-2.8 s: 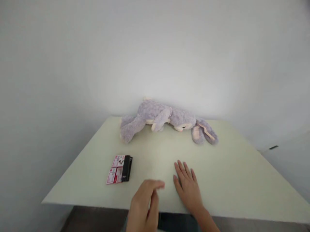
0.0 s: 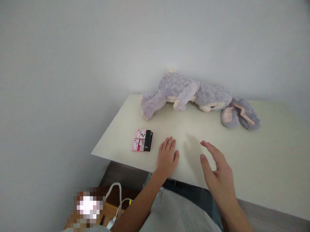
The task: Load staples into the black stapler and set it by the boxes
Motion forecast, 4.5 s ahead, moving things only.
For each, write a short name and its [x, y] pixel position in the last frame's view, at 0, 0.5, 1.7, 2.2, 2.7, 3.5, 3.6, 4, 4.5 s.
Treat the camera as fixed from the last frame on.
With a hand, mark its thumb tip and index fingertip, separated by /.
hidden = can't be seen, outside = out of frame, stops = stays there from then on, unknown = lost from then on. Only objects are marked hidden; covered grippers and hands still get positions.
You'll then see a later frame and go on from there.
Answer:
black stapler: [148, 140] [148, 140] [180, 138] [190, 140] stops
red and grey staple box: [141, 145] [141, 145] [141, 145] [142, 144] [182, 158] [181, 155] [181, 154] [190, 156] [191, 155]
left hand: [177, 152]/[177, 141] [168, 150]/[170, 145] [176, 154]/[178, 144] [149, 147]/[145, 141] [180, 163]/[184, 154] [180, 159]/[182, 148] [180, 159]/[182, 148] [180, 160]/[183, 150] [181, 157]/[182, 150]
right hand: [200, 159]/[202, 146] [195, 157]/[196, 144] [178, 135]/[179, 135] [224, 155]/[217, 151] [188, 157]/[188, 164] [187, 155]/[184, 158] [188, 154]/[184, 155] [200, 156]/[198, 158] [201, 161]/[198, 152]

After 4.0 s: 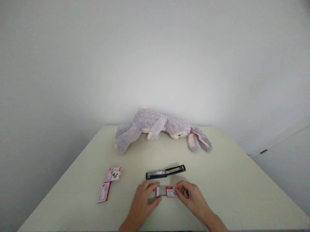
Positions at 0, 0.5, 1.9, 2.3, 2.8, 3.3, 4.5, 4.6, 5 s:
black stapler: [166, 172] [166, 172] [168, 174] [170, 175] [161, 178] [164, 174] [166, 184] stops
red and grey staple box: [168, 191] [169, 190] [170, 193] [170, 193] [170, 193] [172, 193] [160, 191] stops
pink and white staple box: [104, 192] [104, 192] [104, 192] [104, 192] [104, 192] [104, 192] [110, 194] [121, 196] [156, 191]
left hand: [160, 198]/[161, 185] [160, 195]/[161, 186] [156, 183]/[156, 176] [157, 183]/[157, 176] [160, 184]/[159, 177] [166, 205]/[177, 197] [113, 196]/[109, 184] [125, 200]/[121, 185] [155, 204]/[157, 183]
right hand: [176, 189]/[176, 192] [179, 194]/[174, 185] [165, 176]/[162, 178] [182, 179]/[180, 176] [166, 180]/[167, 178] [168, 178]/[167, 173] [168, 187]/[165, 181] stops

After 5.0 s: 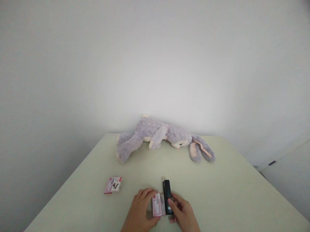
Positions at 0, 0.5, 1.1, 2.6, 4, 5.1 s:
black stapler: [168, 197] [167, 196] [168, 197] [168, 198] [217, 189] [217, 189]
pink and white staple box: [109, 186] [120, 198] [134, 215] [213, 194] stops
small white box with black picture: [116, 184] [116, 184] [116, 184] [159, 185] [205, 179] [205, 179]
left hand: [156, 220]/[159, 196] [121, 180]/[124, 171] [127, 228]/[135, 200] [160, 184]/[160, 181] [167, 191]/[168, 182] [151, 205]/[151, 187]
right hand: [169, 199]/[166, 194] [169, 200]/[167, 195] [169, 200]/[166, 195] [166, 215]/[172, 193] [225, 213]/[228, 200] [167, 204]/[167, 187]

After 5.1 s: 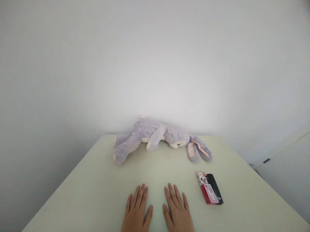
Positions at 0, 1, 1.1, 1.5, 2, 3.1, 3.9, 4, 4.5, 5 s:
black stapler: [215, 189] [215, 189] [215, 189] [215, 189] [215, 189] [215, 189] [215, 189] [215, 189] [179, 195] [174, 197]
pink and white staple box: [211, 193] [211, 193] [211, 193] [211, 193] [211, 193] [211, 193] [211, 193] [211, 193] [173, 200] [157, 202]
small white box with black picture: [202, 179] [202, 179] [202, 179] [202, 179] [202, 179] [202, 179] [202, 179] [202, 179] [171, 183] [158, 185]
left hand: [149, 207]/[149, 189] [149, 208]/[149, 190] [149, 208]/[149, 190] [149, 208]/[149, 190] [149, 208]/[149, 190] [147, 204]/[148, 188] [189, 198]/[190, 191] [197, 191]/[197, 187] [169, 189]/[171, 192] [158, 204]/[155, 188]

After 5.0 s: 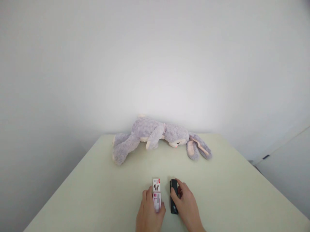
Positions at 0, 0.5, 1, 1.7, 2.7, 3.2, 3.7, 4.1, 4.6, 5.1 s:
black stapler: [174, 196] [178, 196] [177, 196] [165, 197] [172, 198] [172, 197] stops
red and grey staple box: [206, 195] [206, 195] [206, 195] [161, 218] [160, 216] [159, 212] [159, 212] [152, 214] [154, 213] [163, 212]
pink and white staple box: [157, 202] [136, 183] [138, 176] stops
small white box with black picture: [156, 185] [155, 179] stops
left hand: [158, 204]/[155, 188] [135, 188]/[136, 179] [130, 200]/[134, 187] [164, 225]/[161, 206] [151, 224]/[157, 208] [152, 220]/[155, 204] [153, 219]/[155, 204] [153, 220]/[153, 207] [150, 221]/[152, 208] [159, 218]/[160, 202]
right hand: [174, 188]/[174, 182] [175, 194]/[177, 184] [177, 198]/[177, 186] [164, 201]/[162, 191] [167, 213]/[166, 221] [168, 202]/[166, 195] [156, 200]/[155, 200] [153, 208]/[150, 209] [161, 218]/[155, 219] [173, 208]/[174, 212]

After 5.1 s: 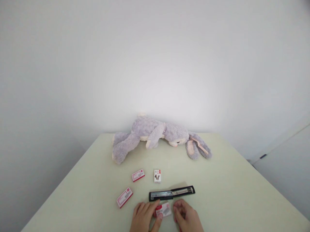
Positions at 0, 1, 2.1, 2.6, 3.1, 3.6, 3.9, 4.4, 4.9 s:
black stapler: [172, 193] [161, 193] [170, 180] [160, 191] [124, 197] stops
red and grey staple box: [163, 210] [144, 210] [151, 193] [155, 198] [136, 201] [114, 204] stops
pink and white staple box: [138, 175] [138, 175] [146, 176] [148, 179] [114, 185] [110, 186] stops
small white box with black picture: [157, 175] [157, 175] [157, 175] [154, 180] [120, 185] stops
left hand: [160, 216]/[160, 200] [142, 215]/[141, 204] [153, 192]/[149, 181] [153, 195]/[154, 180] [115, 199]/[119, 185] [157, 197]/[158, 181] [160, 196]/[159, 180] stops
right hand: [173, 206]/[174, 210] [167, 199]/[164, 193] [170, 179]/[174, 180] [160, 193]/[162, 197] [124, 199]/[125, 198] [176, 196]/[174, 181] stops

